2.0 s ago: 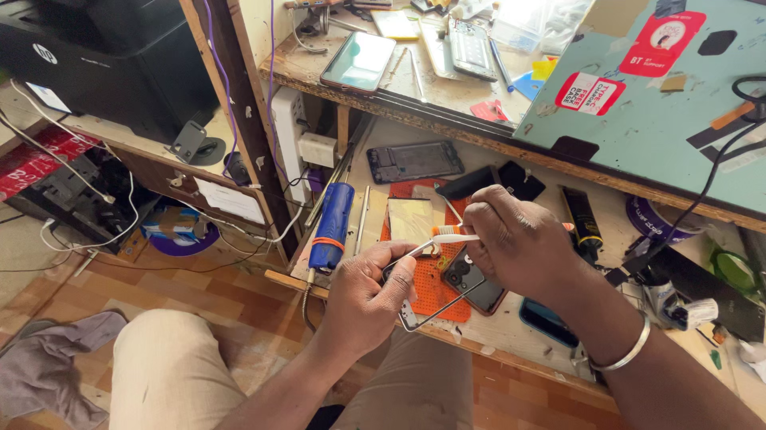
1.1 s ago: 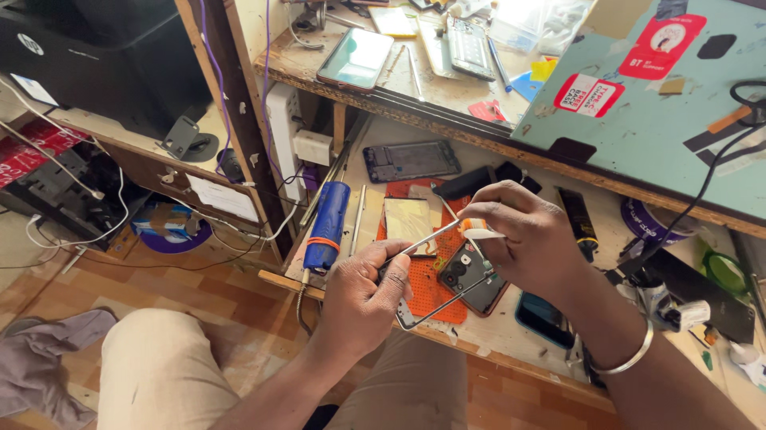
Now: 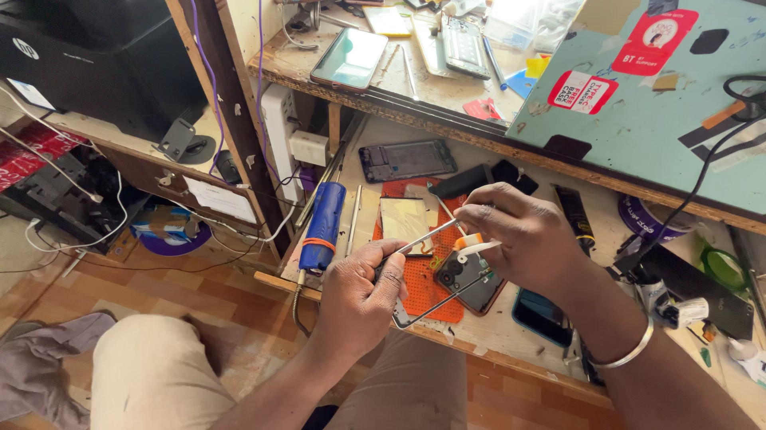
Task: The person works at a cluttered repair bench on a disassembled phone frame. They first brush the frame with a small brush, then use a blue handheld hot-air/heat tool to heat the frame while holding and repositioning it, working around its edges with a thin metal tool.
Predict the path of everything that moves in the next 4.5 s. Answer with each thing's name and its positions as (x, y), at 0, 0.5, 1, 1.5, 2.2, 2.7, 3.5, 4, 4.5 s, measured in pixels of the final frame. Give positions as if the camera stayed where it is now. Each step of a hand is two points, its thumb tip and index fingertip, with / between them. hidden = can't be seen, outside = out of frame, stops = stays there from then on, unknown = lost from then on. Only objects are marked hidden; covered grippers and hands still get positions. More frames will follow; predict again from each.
orange and white toothbrush: (491, 245) (482, 246) (530, 200) (488, 250) (486, 248) (499, 235) (521, 213) (497, 253) (492, 256)
left hand: (400, 258)/(409, 246) (402, 258)/(412, 252) (398, 256)/(407, 247) (399, 258)/(412, 251) (404, 260)/(416, 254) (421, 212)/(431, 223) (394, 255)/(406, 250) (405, 266)/(416, 257) (406, 264)/(417, 256)
right hand: (474, 237)/(458, 215) (475, 252)/(472, 233) (512, 193)/(525, 191) (475, 245)/(463, 217) (479, 250)/(476, 224) (461, 216)/(451, 176) (491, 216)/(495, 201) (482, 255)/(465, 229) (481, 250)/(465, 221)

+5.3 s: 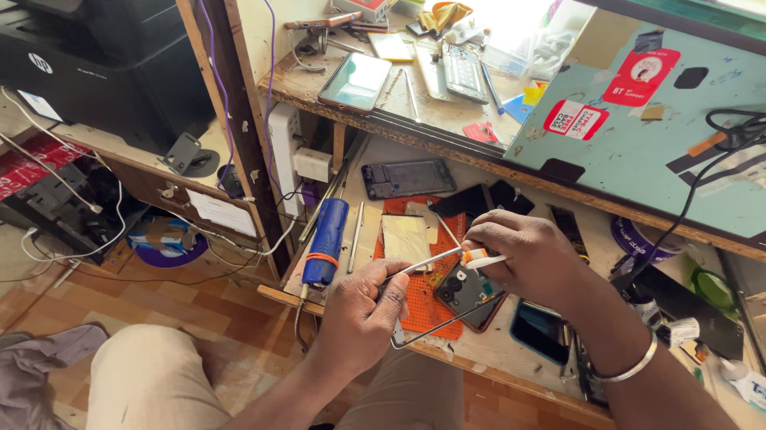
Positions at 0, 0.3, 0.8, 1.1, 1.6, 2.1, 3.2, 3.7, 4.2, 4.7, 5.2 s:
silver phone frame: (440, 291) (440, 291) (440, 294) (440, 294) (440, 295) (440, 294) (440, 295) (441, 289) (444, 282) (444, 271) (423, 287)
orange and white toothbrush: (498, 258) (495, 263) (495, 269) (491, 272) (497, 268) (496, 271) (496, 276) (500, 256) (509, 222) (546, 214) (525, 216)
right hand: (471, 268)/(469, 242) (474, 268)/(468, 241) (481, 274)/(468, 243) (479, 269)/(472, 246) (485, 274)/(465, 247) (477, 274)/(464, 246) (472, 270)/(473, 254) (474, 248)/(483, 231) (492, 218)/(489, 204) (498, 212)/(486, 207) (478, 219)/(479, 203)

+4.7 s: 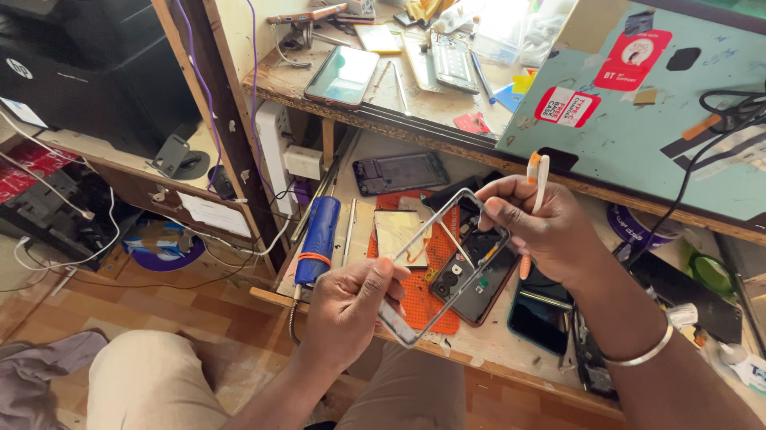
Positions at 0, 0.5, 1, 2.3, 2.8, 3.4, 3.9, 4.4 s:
silver phone frame: (438, 265) (417, 283) (411, 269) (220, 230) (383, 237) (422, 278) (394, 281) (393, 284)
orange and white toothbrush: (537, 205) (516, 208) hidden (464, 222) stops
blue corded tool with metal tip: (318, 241) (318, 241) (318, 241) (320, 237) (490, 233) (485, 260) (491, 290) (482, 303)
left hand: (387, 264)/(407, 274) (392, 271)/(403, 272) (383, 270)/(389, 242) (176, 259)/(192, 223) (339, 233)/(361, 215) (391, 227)/(407, 229) (373, 229)/(391, 234) (375, 231)/(393, 234)
right hand: (491, 204)/(479, 199) (471, 211)/(472, 195) (469, 220)/(474, 202) (294, 225)/(344, 184) (496, 176)/(461, 195) (457, 238)/(456, 227) (460, 253)/(457, 272) (438, 273)/(450, 293)

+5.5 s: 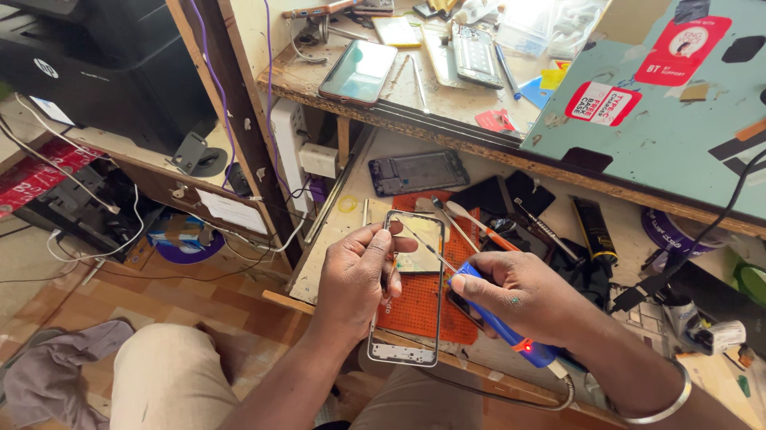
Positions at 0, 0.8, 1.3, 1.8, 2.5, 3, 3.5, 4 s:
blue corded tool with metal tip: (504, 314) (501, 312) (504, 312) (504, 313) (496, 277) (516, 253) (549, 321) (575, 285)
left hand: (385, 233)/(404, 231) (386, 233)/(407, 231) (386, 234)/(407, 231) (385, 234)/(405, 230) (387, 234)/(408, 227) (386, 233)/(404, 223) (397, 243)/(401, 221) (400, 242)/(401, 231)
right hand: (454, 280)/(465, 300) (449, 277)/(462, 302) (450, 277)/(464, 299) (449, 276)/(465, 298) (494, 267)/(481, 202) (522, 273)/(507, 189) (486, 284)/(549, 241) (498, 261)/(537, 215)

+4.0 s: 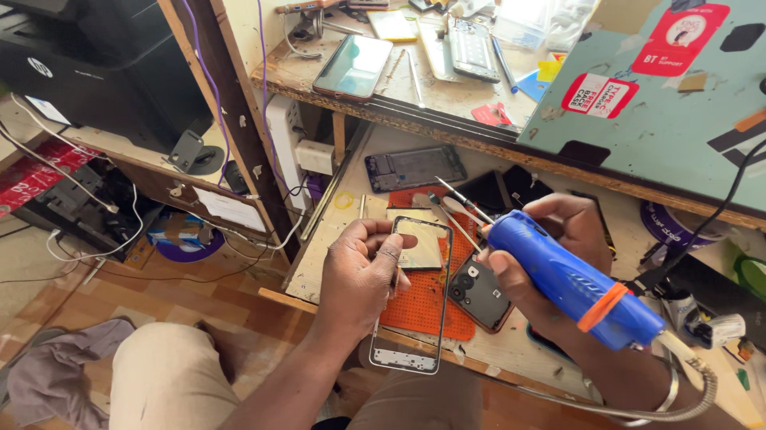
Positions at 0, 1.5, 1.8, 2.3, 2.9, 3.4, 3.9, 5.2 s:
blue corded tool with metal tip: (572, 279) (511, 325) (513, 326) (491, 345) (488, 348) (487, 346) stops
right hand: (494, 256)/(533, 209) (451, 306)/(463, 256) (451, 308)/(462, 257) (448, 329)/(445, 279) (441, 333)/(445, 283) (440, 332)/(443, 282) (439, 326)/(442, 276) (441, 325)/(450, 274)

